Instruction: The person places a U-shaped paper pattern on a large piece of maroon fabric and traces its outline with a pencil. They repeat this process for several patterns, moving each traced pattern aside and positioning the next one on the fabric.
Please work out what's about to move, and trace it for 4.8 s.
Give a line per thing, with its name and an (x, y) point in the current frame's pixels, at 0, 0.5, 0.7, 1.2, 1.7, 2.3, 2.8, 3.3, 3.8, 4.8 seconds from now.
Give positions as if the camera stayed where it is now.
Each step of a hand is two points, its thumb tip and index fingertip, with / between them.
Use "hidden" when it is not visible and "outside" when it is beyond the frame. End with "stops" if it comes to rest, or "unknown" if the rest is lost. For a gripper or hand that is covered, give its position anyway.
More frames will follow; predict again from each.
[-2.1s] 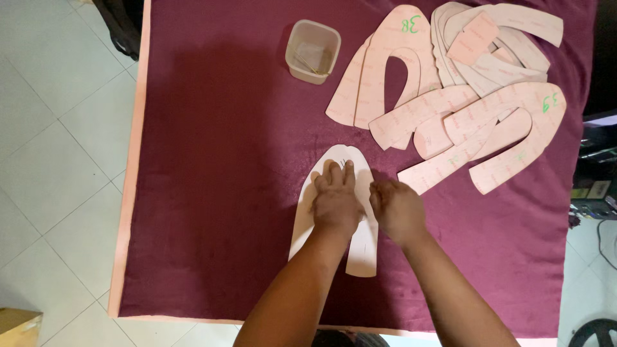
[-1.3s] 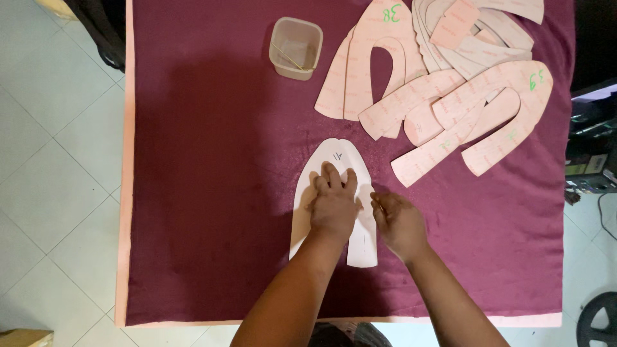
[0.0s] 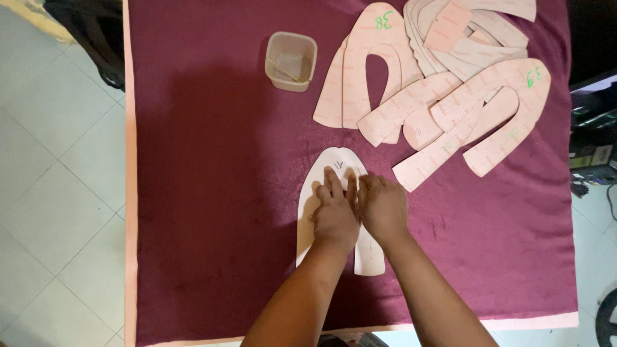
thin yellow pencil: hidden hidden hidden hidden (352, 151) (384, 211) (382, 227) (383, 270) (386, 262) (381, 262)
left hand: (355, 212)/(350, 172) (361, 216)/(351, 173) (348, 217)/(350, 172) (351, 213)/(350, 172) (363, 213)/(353, 171) (363, 227)/(348, 174) (362, 231)/(346, 176) (361, 242)/(357, 190) (364, 244)/(356, 188) (360, 247)/(350, 192)
right hand: (362, 182)/(363, 182) (376, 192)/(376, 185) (363, 181)/(365, 174) (362, 168)/(363, 165) (359, 151)/(353, 148) (380, 212)/(381, 207) (381, 227)/(383, 226) (381, 271)/(384, 267) (386, 265)/(385, 258) (383, 267)/(380, 258)

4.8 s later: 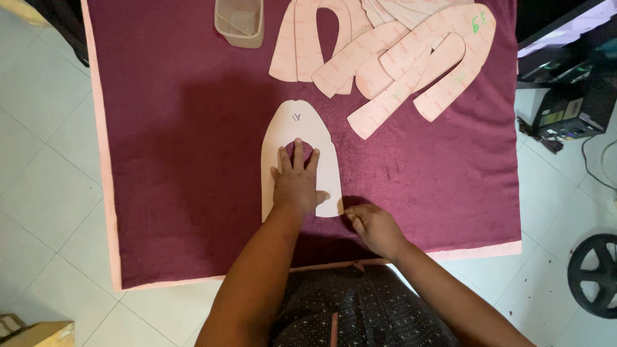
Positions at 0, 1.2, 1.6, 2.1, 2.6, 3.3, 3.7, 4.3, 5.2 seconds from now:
thin yellow pencil: (349, 213) (349, 220) (348, 221) (327, 221) (333, 221) (354, 220) (328, 219) (326, 215) (333, 209)
left hand: (327, 199)/(316, 148) (330, 203)/(319, 146) (330, 203)/(320, 147) (332, 204)/(320, 147) (330, 205)/(319, 147) (329, 204)/(319, 148) (327, 198)/(320, 148) (324, 196)/(322, 149) (279, 171)/(286, 149)
right hand: (350, 216)/(348, 210) (347, 224)/(347, 218) (345, 225)/(344, 219) (335, 230)/(331, 220) (337, 230)/(333, 221) (354, 226)/(354, 221) (332, 227)/(328, 219) (329, 223)/(327, 215) (331, 213)/(332, 208)

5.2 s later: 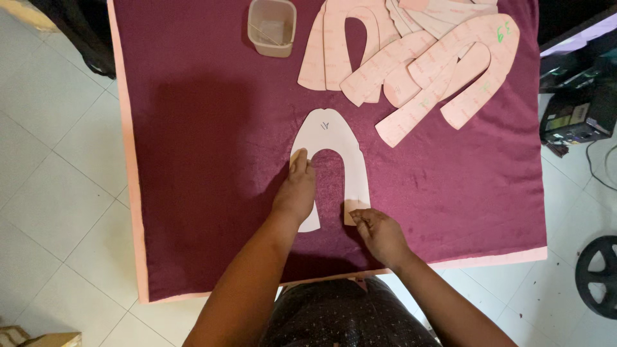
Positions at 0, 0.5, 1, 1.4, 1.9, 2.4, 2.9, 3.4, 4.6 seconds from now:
thin yellow pencil: (355, 216) (351, 194) (351, 176) (351, 177) (351, 178) (353, 194) (350, 175) (346, 160) (330, 152)
left hand: (302, 179)/(308, 156) (304, 179)/(310, 165) (300, 180)/(306, 171) (299, 181)/(307, 167) (298, 183)/(308, 164) (301, 189)/(314, 158) (301, 184)/(310, 172) stops
right hand: (354, 220)/(354, 215) (350, 199)/(351, 195) (351, 184)/(350, 179) (349, 209)/(349, 207) (354, 185)/(353, 181) (357, 201)/(355, 197) (355, 182)/(355, 178) (350, 163)/(350, 159) (333, 151)/(333, 148)

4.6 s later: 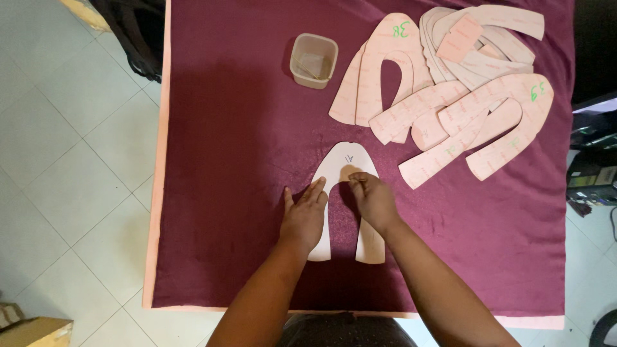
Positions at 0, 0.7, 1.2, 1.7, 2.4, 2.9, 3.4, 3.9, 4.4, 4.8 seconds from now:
thin yellow pencil: (349, 180) (341, 182) (338, 211) (335, 242) (337, 255) (338, 257) (319, 261) stops
left hand: (315, 207)/(323, 199) (319, 230)/(322, 199) (317, 242)/(323, 197) stops
right hand: (352, 180)/(352, 177) (344, 184)/(343, 180) (337, 212)/(334, 205) (338, 249)/(336, 242) (342, 264)/(338, 254) (345, 267)/(340, 257) (326, 271)/(321, 263) (324, 271)/(316, 263) (322, 266)/(317, 258) (318, 269)/(315, 260)

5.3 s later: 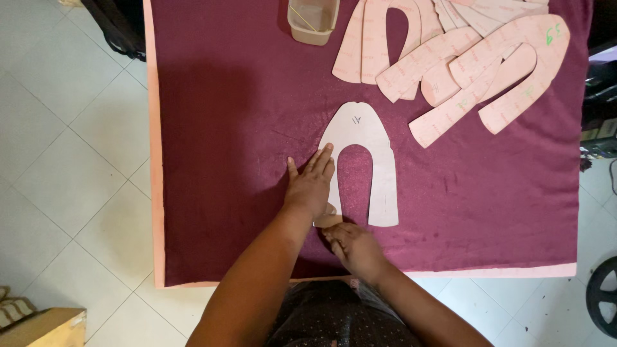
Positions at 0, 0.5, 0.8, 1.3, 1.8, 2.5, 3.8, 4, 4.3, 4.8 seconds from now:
thin yellow pencil: (325, 231) (349, 224) (345, 230) (340, 234) (345, 213) (322, 209) hidden hidden hidden (336, 141)
left hand: (332, 214)/(330, 159) (332, 214)/(331, 161) (331, 215)/(332, 158) (329, 219)/(331, 158) (328, 214)/(332, 159) (353, 231)/(349, 212) (353, 225)/(349, 205) (351, 227)/(345, 208) (350, 226)/(345, 211) (345, 221)/(344, 201)
right hand: (333, 242)/(329, 234) (351, 231)/(349, 225) (346, 237)/(344, 230) (343, 240)/(338, 233) (349, 221)/(346, 213) (328, 209)/(322, 205) (326, 204)/(319, 197) (328, 201)/(320, 193) (330, 178)/(325, 173) (339, 142)/(338, 139)

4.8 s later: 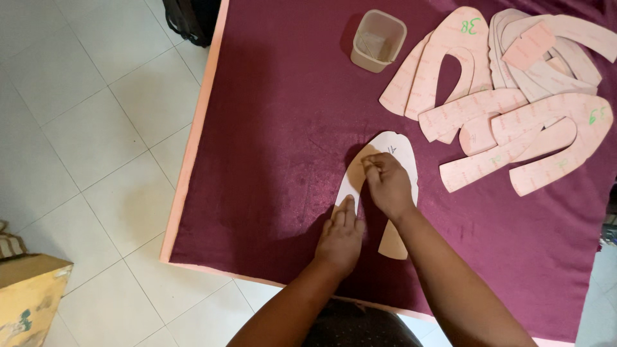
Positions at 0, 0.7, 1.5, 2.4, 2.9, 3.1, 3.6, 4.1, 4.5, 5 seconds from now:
pale U-shaped pattern marked 41: (386, 158) (425, 214) (455, 293) (453, 291) (447, 288) (445, 287) (446, 288) (447, 288) (450, 285) (439, 268)
thin yellow pencil: (365, 161) (431, 261) (502, 304) (481, 297) (472, 294) (471, 294) (472, 293) (477, 295) (485, 291) (473, 268)
pink U-shaped patterns marked 39: (576, 116) (576, 116) (576, 116) (576, 116) (556, 114) (514, 107) (465, 112) outside outside outside
left hand: (352, 239)/(356, 220) (351, 261)/(362, 247) (369, 262)/(373, 239) (445, 160)/(448, 133) (477, 123)/(480, 100) (449, 108)/(444, 102) (413, 127)/(404, 94) (411, 49)/(412, 24) (414, 157)/(405, 138) (366, 290)/(360, 274)
right hand: (368, 162)/(367, 159) (422, 254)/(410, 255) (478, 286)/(475, 293) (463, 286)/(458, 283) (461, 285)/(466, 283) (459, 287)/(458, 285) (461, 288)/(458, 292) (465, 287)/(461, 289) (469, 284)/(469, 283) (455, 266)/(456, 261)

